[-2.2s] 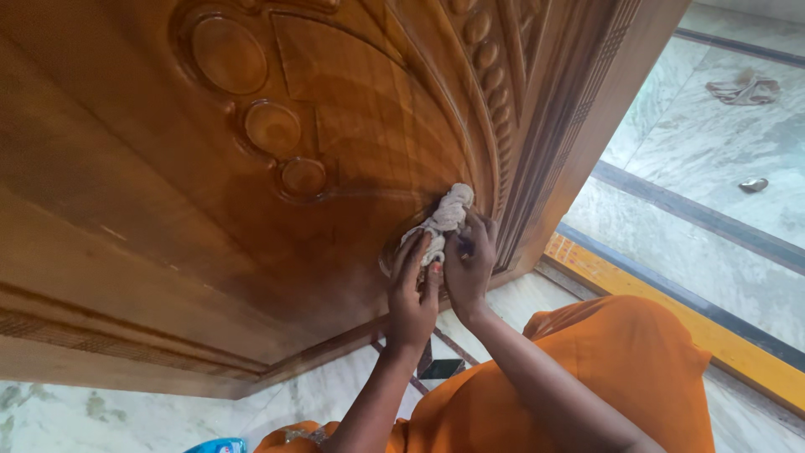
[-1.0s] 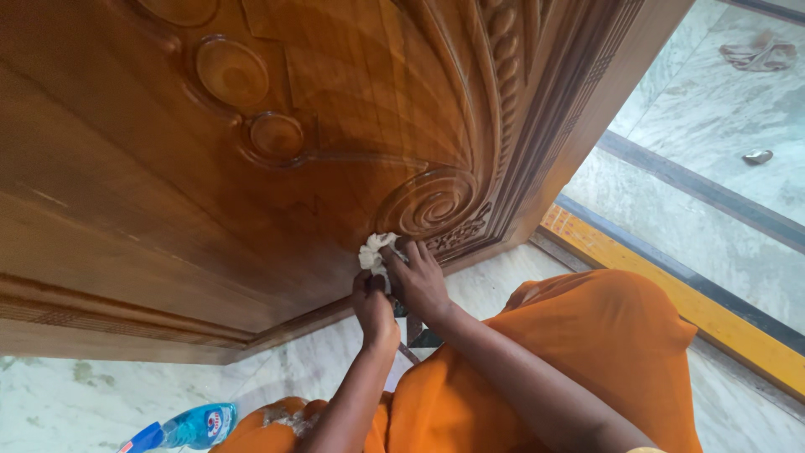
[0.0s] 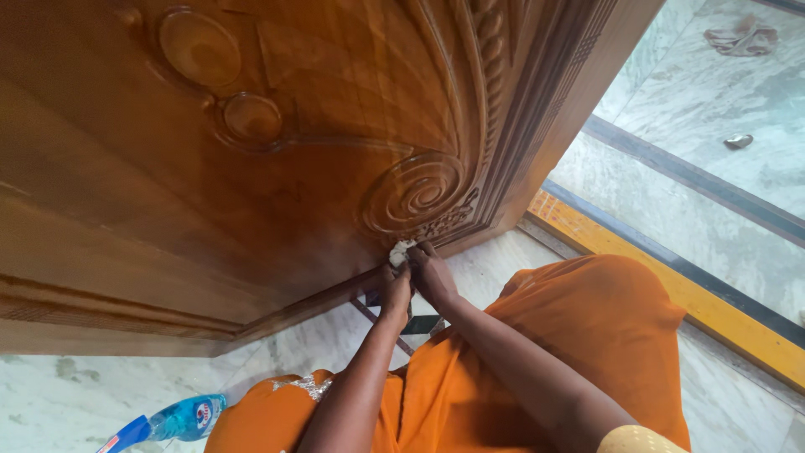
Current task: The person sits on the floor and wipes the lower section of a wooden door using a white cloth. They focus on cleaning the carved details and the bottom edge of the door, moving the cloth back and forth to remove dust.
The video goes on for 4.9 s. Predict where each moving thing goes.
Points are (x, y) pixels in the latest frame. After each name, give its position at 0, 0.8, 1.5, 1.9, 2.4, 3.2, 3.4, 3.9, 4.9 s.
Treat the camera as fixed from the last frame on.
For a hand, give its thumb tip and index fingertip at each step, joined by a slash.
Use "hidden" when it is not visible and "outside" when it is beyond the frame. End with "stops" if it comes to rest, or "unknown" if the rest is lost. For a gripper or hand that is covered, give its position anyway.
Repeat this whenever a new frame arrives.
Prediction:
white cleaning cloth: (401, 253) (440, 247) (413, 257) (435, 246) (450, 242) (479, 221) (491, 207) (503, 176) (471, 70)
left hand: (407, 262)/(402, 256) (443, 269)/(432, 254) (422, 282)/(405, 266) (438, 276)/(425, 250) (440, 273)/(427, 251) (461, 270)/(452, 240) (463, 259)/(456, 229) (457, 247)/(454, 209) (429, 214)/(405, 158)
right hand: (408, 266)/(407, 257) (455, 247)/(458, 236) (416, 259)/(421, 248) (451, 240)/(454, 234) (463, 232)/(482, 223) (497, 212)/(510, 209) (508, 199)/(527, 194) (509, 173)/(551, 153) (420, 104)/(480, 9)

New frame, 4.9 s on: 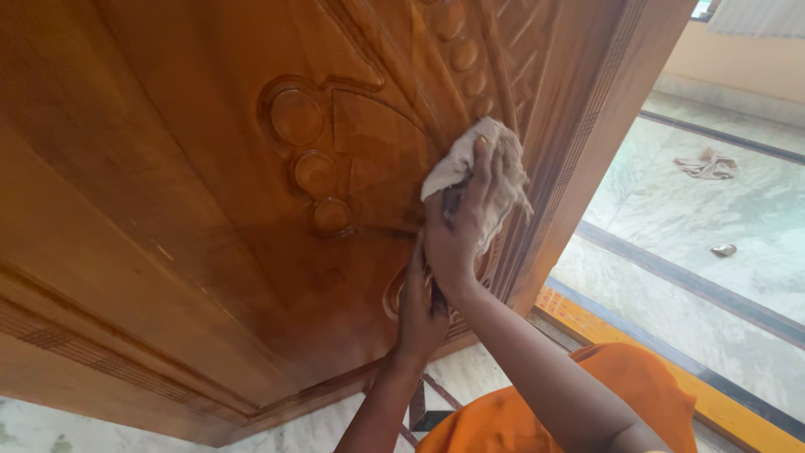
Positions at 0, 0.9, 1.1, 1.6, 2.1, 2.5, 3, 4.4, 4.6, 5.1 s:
white cleaning cloth: (478, 176) (429, 192) (426, 209) (410, 243) (418, 254) (370, 245) (357, 241) (450, 259) (446, 267) (455, 259)
left hand: (443, 280)/(425, 235) (432, 263)/(392, 223) (415, 264)/(383, 232) (399, 276)/(382, 249) (399, 296)/(392, 260) (358, 283)/(340, 246) (349, 269)/(324, 244) (430, 287)/(434, 257) (423, 295)/(424, 267) (438, 280)/(434, 254)
right hand: (441, 196)/(483, 141) (402, 225)/(394, 179) (409, 245)/(391, 210) (414, 279)/(403, 251) (417, 299)/(407, 264) (368, 297)/(355, 257) (362, 294)/(341, 253) (451, 299)/(443, 265) (445, 307)/(433, 274) (446, 293)/(443, 260)

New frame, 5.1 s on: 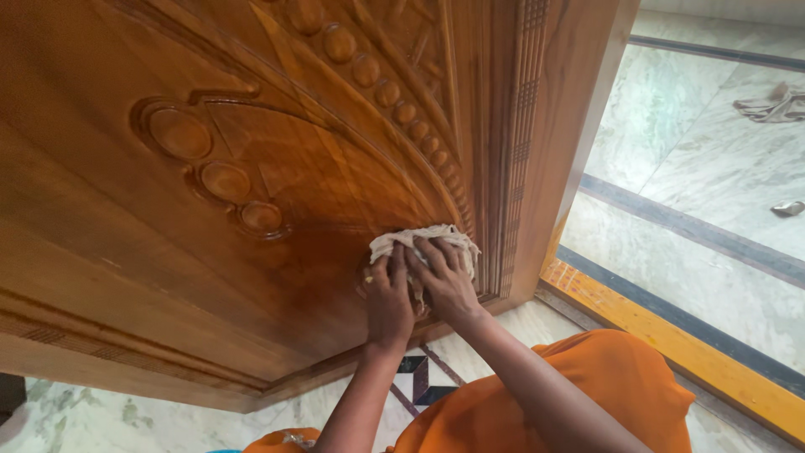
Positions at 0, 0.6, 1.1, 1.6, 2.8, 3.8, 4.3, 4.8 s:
white cleaning cloth: (423, 248) (438, 244) (414, 259) (400, 285) (413, 247) (405, 282) (404, 297) (416, 290)
left hand: (404, 270)/(398, 244) (433, 265)/(439, 234) (398, 288)/(388, 257) (383, 310)/(367, 284) (398, 278)/(386, 244) (417, 300)/(429, 269) (406, 309)/(393, 284) (405, 298)/(406, 285)
right hand: (419, 281)/(408, 249) (431, 275)/(446, 241) (412, 291)/(400, 255) (400, 323)/(381, 285) (419, 280)/(404, 246) (428, 304)/(435, 270) (408, 315)/(400, 285) (406, 299)/(414, 273)

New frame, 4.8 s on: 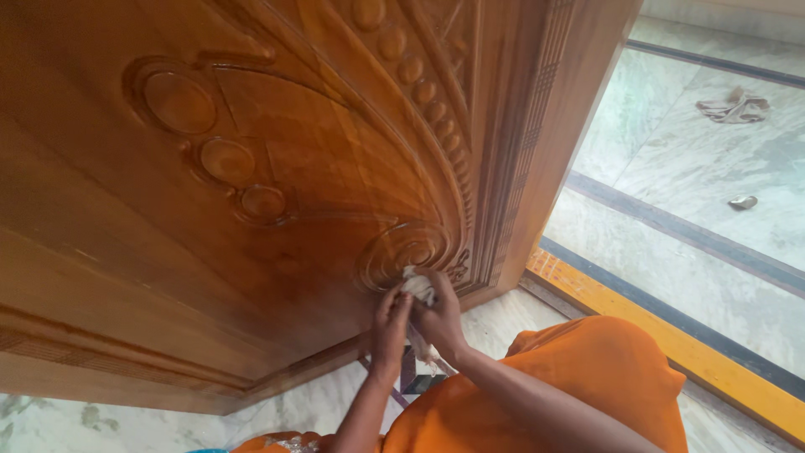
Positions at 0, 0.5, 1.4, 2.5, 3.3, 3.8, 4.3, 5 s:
white cleaning cloth: (418, 287) (421, 277) (430, 269) (413, 283) (425, 259) (395, 284) (419, 284) (448, 253)
left hand: (406, 296)/(404, 282) (418, 306)/(406, 282) (419, 302)/(420, 278) (414, 315)/(415, 295) (415, 317)/(408, 284) (403, 329)/(401, 306) (432, 332)/(438, 315) (443, 311)/(434, 273)
right hand: (409, 297)/(416, 270) (414, 277)/(427, 256) (422, 270)/(435, 254) (413, 295)/(415, 268) (413, 258)/(438, 239) (389, 302)/(386, 274) (424, 300)/(420, 276) (438, 248)/(460, 238)

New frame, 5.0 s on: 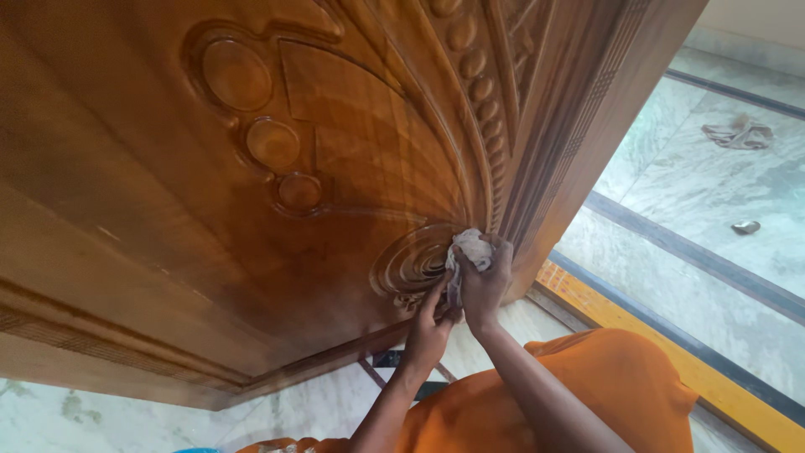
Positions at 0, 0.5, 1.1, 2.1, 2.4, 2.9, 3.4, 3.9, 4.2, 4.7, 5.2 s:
white cleaning cloth: (467, 254) (430, 249) (394, 277) (430, 264) (410, 259) (442, 246) (418, 263) (443, 241) (471, 232) (466, 256) (490, 233)
left hand: (457, 313)/(451, 274) (429, 317)/(419, 279) (402, 318)/(390, 295) (420, 310)/(405, 264) (417, 308)/(396, 274) (436, 281)/(416, 259) (400, 297)/(386, 277) (449, 288)/(428, 253) (461, 282)/(455, 242) (458, 289)/(460, 252) (463, 291)/(477, 252)
right hand: (458, 249)/(481, 240) (418, 250)/(438, 231) (386, 293)/(381, 261) (440, 255)/(448, 234) (411, 290)/(401, 260) (461, 257)/(458, 224) (417, 289)/(414, 251) (451, 261)/(444, 235) (482, 252)/(478, 225) (470, 267)/(482, 245) (498, 246)/(504, 221)

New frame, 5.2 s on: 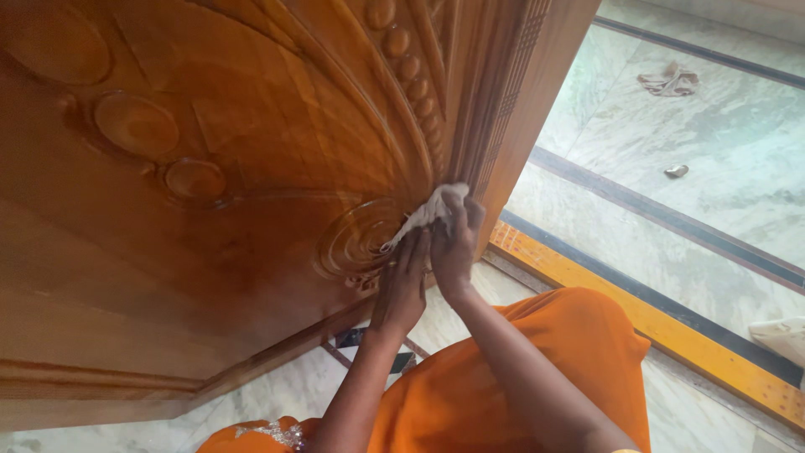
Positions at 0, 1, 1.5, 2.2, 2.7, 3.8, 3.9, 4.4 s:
white cleaning cloth: (434, 209) (425, 238) (410, 267) (405, 260) (392, 266) (320, 283) (317, 282) (322, 254)
left hand: (412, 271)/(422, 230) (403, 275)/(404, 237) (397, 300)/(395, 264) (399, 296)/(386, 263) (392, 286)/(386, 275) (309, 295)/(302, 294) (306, 293)/(298, 290) (303, 287)/(300, 267)
right hand: (443, 221)/(446, 195) (433, 248)/(448, 220) (421, 269)/(443, 245) (412, 264)/(431, 240) (391, 266)/(403, 250) (321, 285)/(329, 263) (319, 282)/(327, 259) (334, 255)/(335, 230)

